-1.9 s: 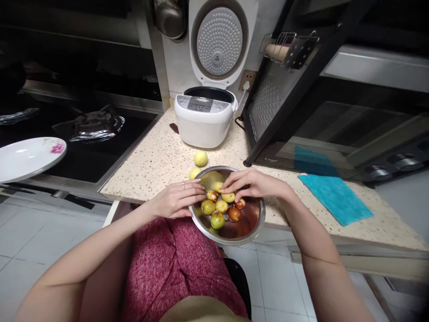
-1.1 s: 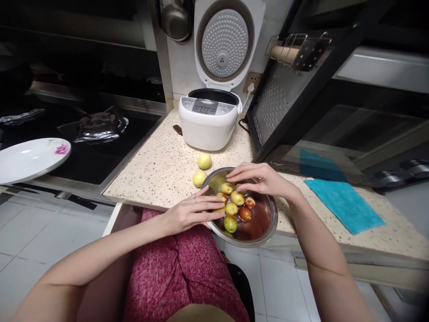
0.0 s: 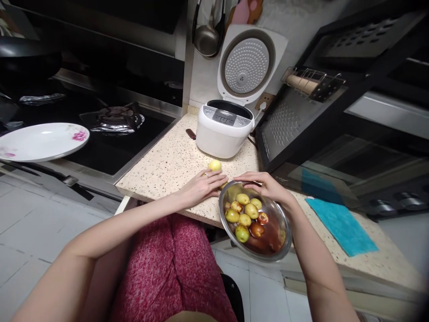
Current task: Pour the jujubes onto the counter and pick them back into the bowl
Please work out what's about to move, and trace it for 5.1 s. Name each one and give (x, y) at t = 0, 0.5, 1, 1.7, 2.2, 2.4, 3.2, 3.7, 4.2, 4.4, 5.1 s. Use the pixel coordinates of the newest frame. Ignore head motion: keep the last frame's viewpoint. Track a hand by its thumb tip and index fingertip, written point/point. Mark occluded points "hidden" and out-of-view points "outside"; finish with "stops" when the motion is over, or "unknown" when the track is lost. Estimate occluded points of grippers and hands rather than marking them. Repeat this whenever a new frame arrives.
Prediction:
stainless steel bowl: (255, 221) (257, 221) (254, 220) (233, 207) stops
yellow jujube with brown patch: (222, 185) (221, 187) (216, 182) (216, 182) (227, 199) (235, 200) (244, 215) (240, 222) stops
large pale yellow jujube: (213, 181) (213, 181) (213, 181) (213, 181) (213, 181) (212, 180) (207, 177) (205, 176) (204, 172) (205, 172) (228, 208)
left hand: (221, 195)/(229, 181) (221, 194)/(228, 185) (217, 189)/(225, 179) (215, 190)/(224, 178) (218, 207)/(234, 203) (210, 195)/(224, 190) (206, 187)/(216, 174) (202, 184)/(213, 172) (204, 180)/(210, 169) (207, 182)/(209, 167) (222, 216)/(244, 214)
right hand: (243, 187)/(233, 180) (245, 188)/(235, 182) (244, 188)/(234, 181) (232, 180)/(224, 172) (229, 210)/(223, 193) (239, 211)/(230, 197) (254, 226)/(240, 214) (249, 228)/(237, 223) (249, 223)/(238, 219) (244, 218)/(234, 213) (233, 221)/(224, 199)

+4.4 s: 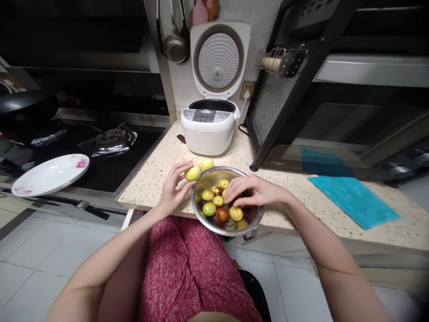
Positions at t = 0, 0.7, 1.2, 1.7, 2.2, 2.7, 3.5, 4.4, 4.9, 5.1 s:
large pale yellow jujube: (193, 173) (218, 202) (229, 197) (227, 199) stops
large yellow-green jujube: (207, 165) (207, 165) (207, 165) (207, 165) (207, 165) (206, 164) (226, 179) (216, 185) stops
left hand: (196, 182)/(195, 167) (213, 211)/(229, 205) (206, 203)/(216, 194) (199, 190)/(212, 182) (201, 187)/(207, 170) (199, 190)/(208, 174) (200, 198)/(214, 185) (200, 198)/(211, 180) (200, 198)/(211, 180) (200, 209)/(212, 183)
right hand: (235, 209)/(225, 206) (224, 213)/(213, 195) (234, 208)/(220, 193) (232, 199)/(221, 186) (217, 162)/(208, 159) (209, 169)/(199, 164) (229, 188)/(222, 173) (228, 186)/(213, 177) (231, 179)/(219, 177) (232, 176)/(222, 175)

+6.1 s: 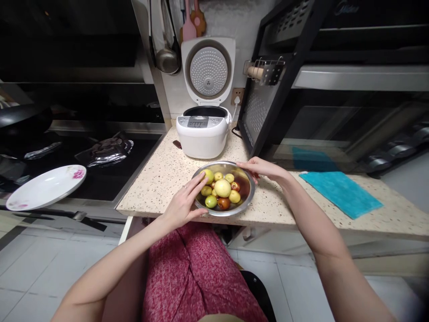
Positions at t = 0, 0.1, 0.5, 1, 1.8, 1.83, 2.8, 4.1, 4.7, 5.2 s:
stainless steel bowl: (223, 189) (219, 180) (211, 172) (219, 169) (232, 161) (232, 161) (246, 193) (214, 207) stops
yellow jujube with brown patch: (235, 196) (232, 187) hidden hidden hidden hidden hidden hidden hidden hidden
large pale yellow jujube: (223, 188) (218, 180) (192, 182) (195, 184) (196, 182) (196, 182) (187, 179) stops
large yellow-green jujube: (208, 176) (205, 173) (198, 171) (199, 170) (194, 169) stops
left hand: (209, 213)/(207, 178) (208, 206)/(204, 174) (199, 195)/(191, 165) (207, 190)/(196, 163) (207, 191)/(198, 165) (207, 191)/(198, 165) (203, 189)/(198, 167) (181, 188)/(203, 185) (182, 188)/(203, 185) (184, 192)/(205, 186)
right hand: (234, 165)/(251, 179) (234, 164)/(250, 176) (219, 155)/(231, 164) (226, 151)/(238, 157) (229, 141)/(241, 142) (229, 141)/(242, 142) (266, 177)/(292, 191) (241, 163)/(237, 159) (238, 163)/(234, 159) (224, 166)/(216, 158)

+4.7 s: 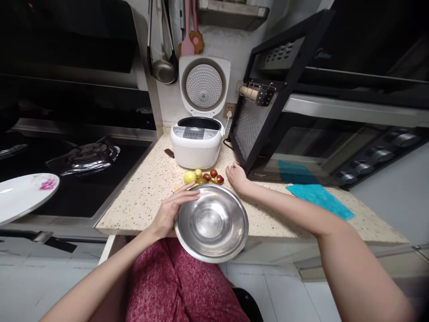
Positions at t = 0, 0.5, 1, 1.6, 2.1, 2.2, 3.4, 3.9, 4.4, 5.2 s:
yellow jujube with red speckles: hidden hidden (211, 212) (222, 224) stops
mottled yellow-red jujube: (219, 180) (219, 180) (219, 180) (219, 180) (220, 179) (219, 179) (215, 201) (218, 207) (219, 210) (222, 211)
left hand: (177, 203)/(199, 199) (180, 208)/(201, 200) (180, 212)/(201, 206) (184, 217)/(202, 212) (185, 220)/(204, 212) stops
right hand: (230, 174)/(226, 169) (219, 178)/(211, 170) (216, 217)/(207, 217) (219, 195)/(212, 195) (222, 182)/(216, 179) (222, 183)/(215, 178) (219, 208)/(211, 203) (220, 213)/(214, 211) (221, 214)/(215, 211) (221, 179)/(213, 170)

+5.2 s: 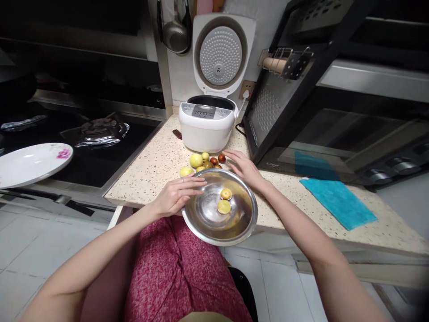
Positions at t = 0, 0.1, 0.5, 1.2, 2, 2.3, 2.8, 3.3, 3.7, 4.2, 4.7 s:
stainless steel bowl: (219, 207) (219, 207) (219, 207) (219, 207) (220, 208) (220, 208) (220, 208) (220, 208) (221, 215) stops
dark red jujube: (221, 158) (221, 158) (224, 160) (229, 159) (219, 190) (217, 195) (216, 197) (215, 211) stops
green-brown jujube: hidden hidden hidden hidden hidden hidden hidden (217, 169) (217, 169) (220, 170) (228, 161)
left hand: (189, 198)/(206, 194) (190, 199)/(206, 194) (190, 199)/(206, 193) (189, 199)/(207, 193) (189, 199)/(207, 193) (189, 198)/(207, 193) (189, 198)/(207, 193) (188, 200)/(205, 196) (190, 209)/(207, 200) stops
right hand: (229, 164)/(222, 154) (228, 165)/(220, 154) (227, 166)/(222, 161) (230, 163)/(224, 158) (220, 198)/(213, 193) (220, 200)/(212, 198) (218, 197)/(211, 192) (226, 165)/(221, 162) (220, 175)/(214, 165) (220, 175)/(217, 169) (227, 167)/(225, 158)

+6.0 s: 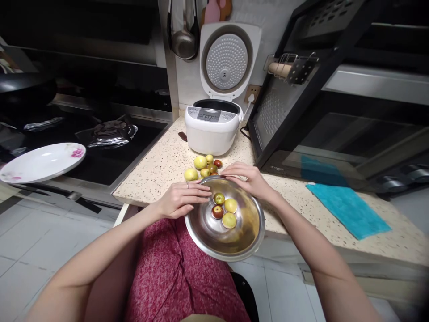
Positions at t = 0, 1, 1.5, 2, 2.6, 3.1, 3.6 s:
reddish-brown jujube: (218, 164) (223, 167) (225, 171) (227, 173) (222, 189) (221, 196) (220, 201)
right hand: (228, 179)/(219, 176) (223, 171)/(218, 165) (224, 174)/(219, 168) (225, 177)/(222, 172) (224, 194)/(215, 189) (224, 198)/(213, 199) (224, 203)/(214, 204)

